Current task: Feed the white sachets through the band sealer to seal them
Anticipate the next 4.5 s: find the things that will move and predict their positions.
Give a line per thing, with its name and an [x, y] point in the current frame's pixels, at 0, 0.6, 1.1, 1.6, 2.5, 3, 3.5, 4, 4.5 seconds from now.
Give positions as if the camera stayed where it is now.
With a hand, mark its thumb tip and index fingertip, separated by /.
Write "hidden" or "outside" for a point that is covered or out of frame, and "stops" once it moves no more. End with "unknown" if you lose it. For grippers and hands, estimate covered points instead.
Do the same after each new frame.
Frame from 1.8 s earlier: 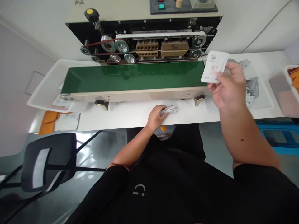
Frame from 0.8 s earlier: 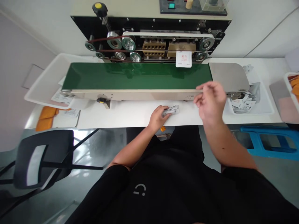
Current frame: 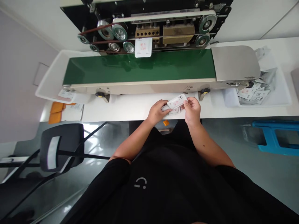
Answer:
white sachet: [178, 101] [190, 99] [235, 37] [193, 41] [150, 46] stops
white sachet: hidden hidden hidden hidden [195, 97] [249, 32] [206, 38] [170, 43] [170, 43]
right hand: [183, 101]/[185, 102] [194, 96]/[190, 94] [231, 38]/[237, 43] [200, 33]/[200, 40] [196, 97]/[196, 97] [242, 51]/[245, 46] unknown

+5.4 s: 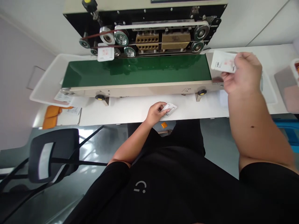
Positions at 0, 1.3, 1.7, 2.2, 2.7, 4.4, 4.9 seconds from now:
white sachet: [224, 62] [168, 50] [168, 50] [168, 50] [168, 50] hidden hidden
white sachet: hidden [169, 110] [188, 85] [212, 47] [189, 48] [115, 50] [115, 50]
right hand: [235, 58]/[236, 57] [172, 107]/[173, 107] [194, 88]/[197, 89] [216, 58]/[213, 56] [191, 48]/[192, 53] unknown

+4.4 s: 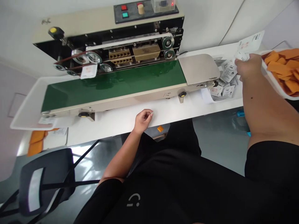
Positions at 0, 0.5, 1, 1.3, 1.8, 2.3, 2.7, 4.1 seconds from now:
bunch of white sachets: hidden hidden [234, 75] [151, 113] [153, 110] [154, 110] [149, 111] [146, 112]
white sachet: hidden hidden hidden hidden hidden hidden [164, 108] [168, 57]
left hand: [152, 115]/[152, 113] [153, 116]/[153, 115] [153, 117]/[151, 111] [157, 120]/[140, 107] [154, 116]/[149, 105] [155, 115]/[148, 104] [156, 117]/[144, 102] [152, 118]/[142, 105]

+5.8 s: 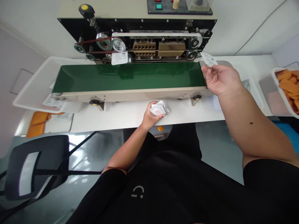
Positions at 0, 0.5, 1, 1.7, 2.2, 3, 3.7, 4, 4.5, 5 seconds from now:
bunch of white sachets: [159, 109] [159, 109] [159, 110] [165, 115] [165, 115] [166, 115] [163, 112] [164, 114] [161, 112] [162, 112]
white sachet: [209, 60] [186, 59] [165, 58] [165, 58] [165, 58] [165, 58] [165, 58] hidden hidden hidden
white sachet: hidden hidden hidden hidden [178, 107] [203, 56] [167, 59] stops
white sachet: hidden hidden hidden hidden hidden hidden hidden hidden [173, 106] [193, 106]
left hand: [164, 116]/[157, 104] [165, 117]/[158, 104] [165, 116]/[158, 106] [169, 121]/[165, 112] [170, 122]/[165, 111] [169, 122]/[165, 111] [167, 117]/[163, 108] [169, 120]/[163, 108] [167, 117]/[162, 107] [166, 117]/[161, 107]

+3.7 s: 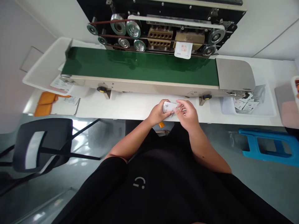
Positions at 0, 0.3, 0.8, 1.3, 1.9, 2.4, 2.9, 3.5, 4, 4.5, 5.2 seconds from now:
white sachet: hidden hidden [183, 103] [202, 107] [232, 55] [218, 53] [170, 49] [73, 40] stops
white sachet: hidden hidden hidden hidden hidden hidden hidden [173, 105] [246, 57] [211, 53] [176, 50]
left hand: [173, 113]/[169, 104] [175, 116]/[170, 103] [173, 113]/[168, 102] [172, 112]/[168, 102] [171, 112]/[168, 103] [171, 112]/[168, 102] [171, 112]/[167, 102] [169, 110]/[166, 98] [169, 107]/[166, 99] [168, 107]/[165, 98] [166, 105]/[162, 100]
right hand: [176, 109]/[177, 103] [174, 107]/[177, 109] [185, 104]/[187, 97] [206, 98]/[197, 104] [227, 66]/[230, 66] [223, 64]/[221, 63] unknown

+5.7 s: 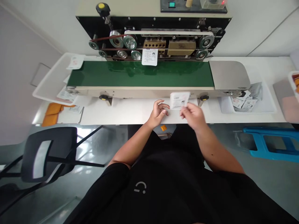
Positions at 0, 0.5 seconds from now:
white sachet: [179, 100] [219, 54]
right hand: [181, 106]/[183, 111] [224, 65]/[222, 64]

